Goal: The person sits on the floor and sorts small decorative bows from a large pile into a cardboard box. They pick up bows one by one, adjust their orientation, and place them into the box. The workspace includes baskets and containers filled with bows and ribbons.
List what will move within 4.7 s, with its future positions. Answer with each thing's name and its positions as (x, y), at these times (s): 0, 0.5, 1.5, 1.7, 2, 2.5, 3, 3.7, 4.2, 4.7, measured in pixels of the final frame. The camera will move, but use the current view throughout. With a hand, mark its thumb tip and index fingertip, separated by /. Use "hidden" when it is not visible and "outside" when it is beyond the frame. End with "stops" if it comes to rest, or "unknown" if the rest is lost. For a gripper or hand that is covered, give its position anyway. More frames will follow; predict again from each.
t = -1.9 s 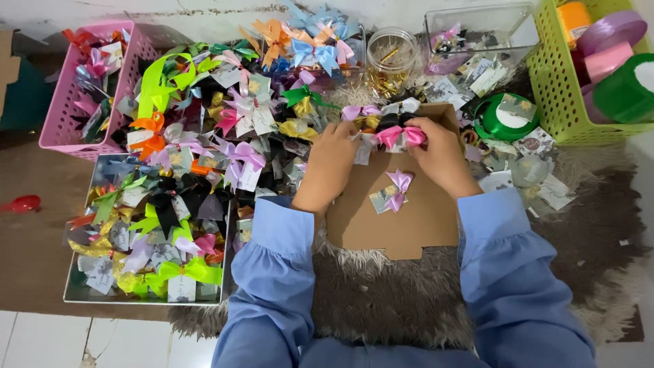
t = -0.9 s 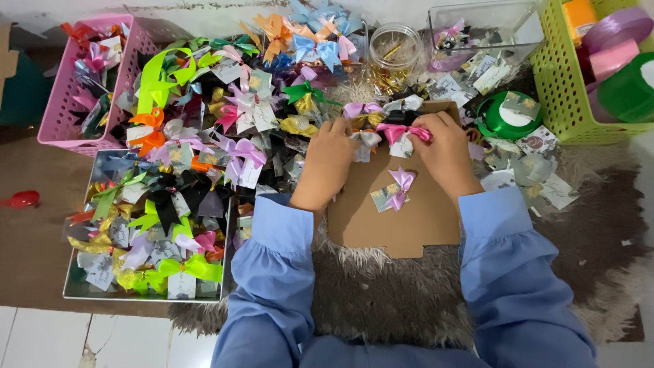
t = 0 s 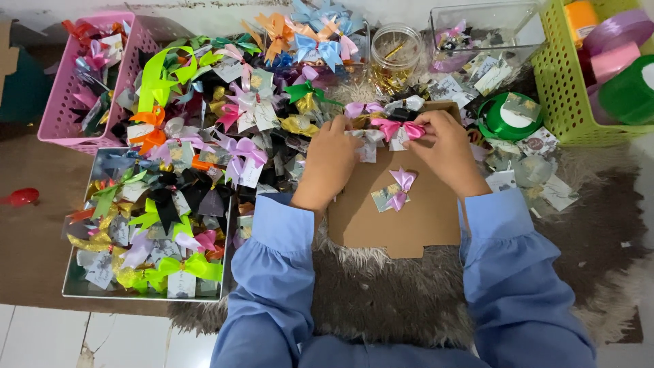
pink satin bow with tag: (229, 113) (229, 113) (240, 75) (261, 71) (263, 73) (224, 74) (220, 96) stops
gold glitter bow with tag: (298, 125) (298, 125) (298, 125) (298, 125) (298, 125) (298, 125) (301, 96) (386, 131) (409, 116) (393, 128)
left hand: (360, 156)/(359, 148) (367, 148)/(367, 141) (244, 100)/(218, 84) (263, 94)/(235, 73) (270, 95)/(249, 87) (250, 89)/(156, 71) (289, 106)/(286, 101) (380, 144)/(374, 151) (395, 148)/(378, 112) (376, 139)/(371, 122)
right hand: (409, 143)/(415, 122) (410, 137)/(426, 107) (471, 105)/(474, 93) (467, 108)/(469, 96) (466, 107)/(469, 98) (464, 108)/(465, 97) (464, 109)/(465, 101) (390, 154)/(396, 144) (404, 139)/(408, 137) (395, 147)/(396, 143)

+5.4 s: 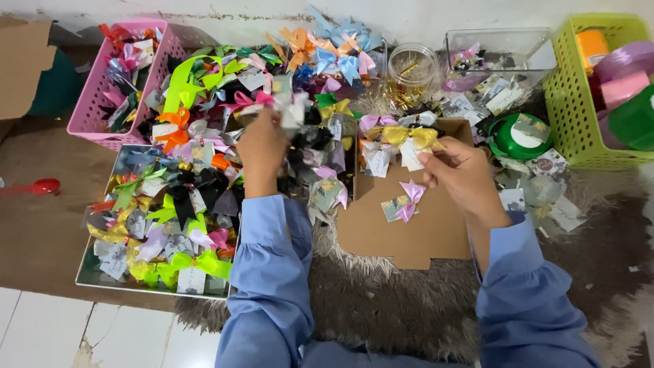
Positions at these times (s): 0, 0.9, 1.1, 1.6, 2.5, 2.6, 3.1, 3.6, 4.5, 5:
gold glitter bow with tag: (410, 138) (492, 137) stops
black bow with clear packet: hidden (306, 122) (299, 95) (375, 125) (380, 109) (381, 108) (409, 124) (436, 138) (378, 162) (377, 162)
black bow with white card: hidden hidden hidden (384, 102) (449, 130) (458, 125) hidden hidden hidden hidden
dark green bow with tag: (331, 103) (342, 107) (351, 102) stops
left hand: (287, 136)/(278, 122) (307, 131)/(312, 113) (305, 105)/(307, 97) (370, 131)/(373, 119) (381, 134)/(363, 96) (386, 130)/(369, 92) (407, 148)/(396, 106) (409, 152)/(395, 112) (377, 180)/(368, 146) (377, 182)/(371, 145)
right hand: (423, 158)/(422, 153) (571, 106)/(576, 106) (545, 105)/(549, 103) (450, 151)/(439, 144) (455, 141)/(474, 124) (463, 136)/(483, 121) (550, 105)/(580, 97) (446, 151)/(448, 132) (390, 169)/(391, 155) (385, 173)/(388, 154)

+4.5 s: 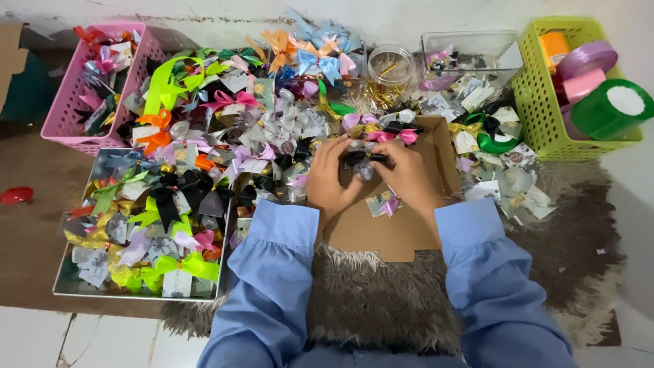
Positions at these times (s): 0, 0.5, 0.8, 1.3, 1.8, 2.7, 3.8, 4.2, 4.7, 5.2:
lilac satin bow with tag: hidden hidden hidden hidden hidden hidden (298, 134) (299, 128) (298, 88) (415, 124)
left hand: (360, 175)/(350, 141) (360, 176)/(353, 140) (362, 177)/(353, 140) (355, 159)/(346, 129) (218, 112)/(181, 102) (272, 104)/(270, 76) (292, 146)/(295, 131) (309, 136)/(302, 116) (297, 110)/(294, 102) (408, 150)/(417, 135)
right hand: (372, 164)/(373, 151) (368, 169)/(370, 150) (368, 169)/(375, 155) (378, 159)/(377, 160) (383, 155)/(380, 159) (380, 160)/(380, 164) (381, 163)/(380, 167) (389, 162)/(388, 164) (483, 130)/(469, 140) (414, 143)/(414, 131)

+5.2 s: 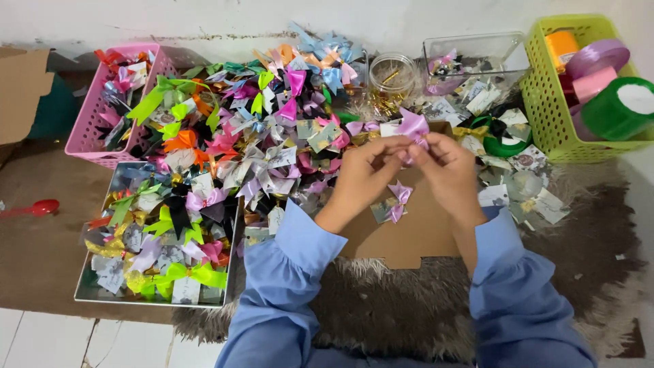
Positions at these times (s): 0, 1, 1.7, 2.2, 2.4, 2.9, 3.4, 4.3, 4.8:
lilac satin bow with tag: (411, 130) (405, 153) (416, 147) (397, 158) (400, 152) (404, 154) stops
left hand: (404, 156)/(412, 141) (403, 154)/(401, 139) (388, 145)/(377, 117) (352, 126)/(350, 110) (348, 143)/(348, 129) (368, 182)/(369, 163) (369, 184)/(366, 162) (305, 86)/(301, 71) (273, 109)/(251, 70)
right hand: (411, 149)/(412, 137) (421, 160)/(423, 130) (436, 146)/(432, 134) (406, 155)/(403, 149) (410, 146)/(408, 142) (406, 155)/(408, 143) (416, 166)/(415, 142) (502, 140)/(495, 140) (546, 142)/(527, 150)

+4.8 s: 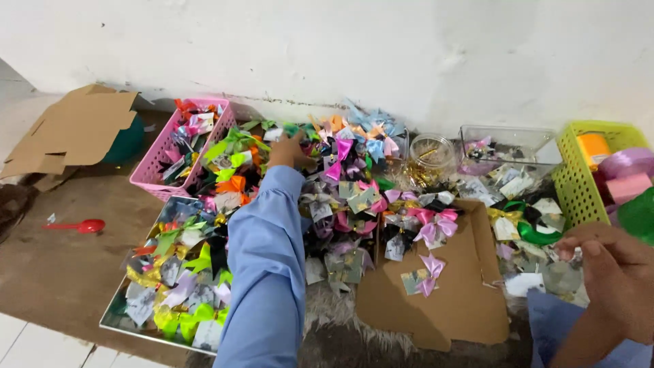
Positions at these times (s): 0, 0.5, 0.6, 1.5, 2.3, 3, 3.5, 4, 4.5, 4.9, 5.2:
teal satin bow with tag: (294, 131) (309, 108) (322, 107) (335, 180) (399, 184) (450, 230) (445, 230) (491, 223) (494, 211) (492, 213) (486, 216)
left hand: (315, 165)/(302, 129) (306, 130)/(309, 110) (313, 136)/(321, 113) (318, 181)/(310, 180) (387, 201)/(382, 189) (447, 246)/(439, 235) (445, 244)/(432, 239) (421, 231)/(414, 208) (411, 262)/(409, 257) stops
right hand: (588, 238)/(568, 242) (580, 231)/(570, 236) (582, 233)/(566, 237) (585, 243)/(570, 250) (485, 242)/(480, 229) (456, 233)/(464, 236) (446, 253)/(465, 207) (495, 231)/(498, 213) (491, 216)/(502, 206) (490, 217)/(500, 213) (485, 222)/(496, 223)

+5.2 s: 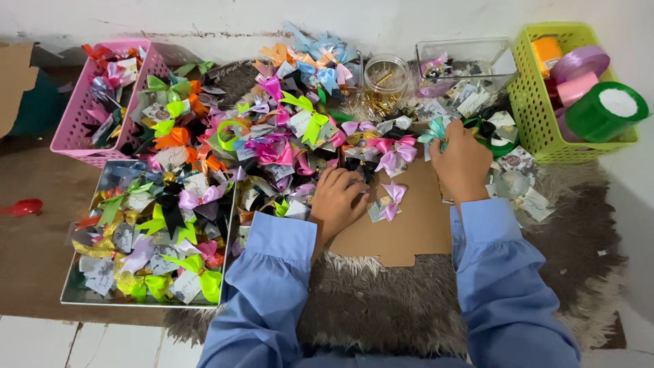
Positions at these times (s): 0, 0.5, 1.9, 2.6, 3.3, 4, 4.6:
lilac satin bow with tag: (396, 155) (396, 155) (393, 194) (390, 159) (387, 161) (384, 162) hidden
magenta satin bow with tag: (265, 148) (265, 148) (265, 148) (265, 148) (265, 148) (265, 130) (365, 136)
left hand: (367, 192)/(366, 187) (367, 192)/(364, 188) (366, 192)/(365, 189) (367, 191)/(366, 188) (363, 179)/(363, 171) (256, 138)/(254, 135) (363, 156)/(349, 127)
right hand: (438, 141)/(448, 140) (425, 144)/(439, 143) (405, 222)/(406, 189) (398, 168)/(398, 149) (403, 157)/(402, 154) (490, 106)/(487, 122) (390, 161)/(396, 132)

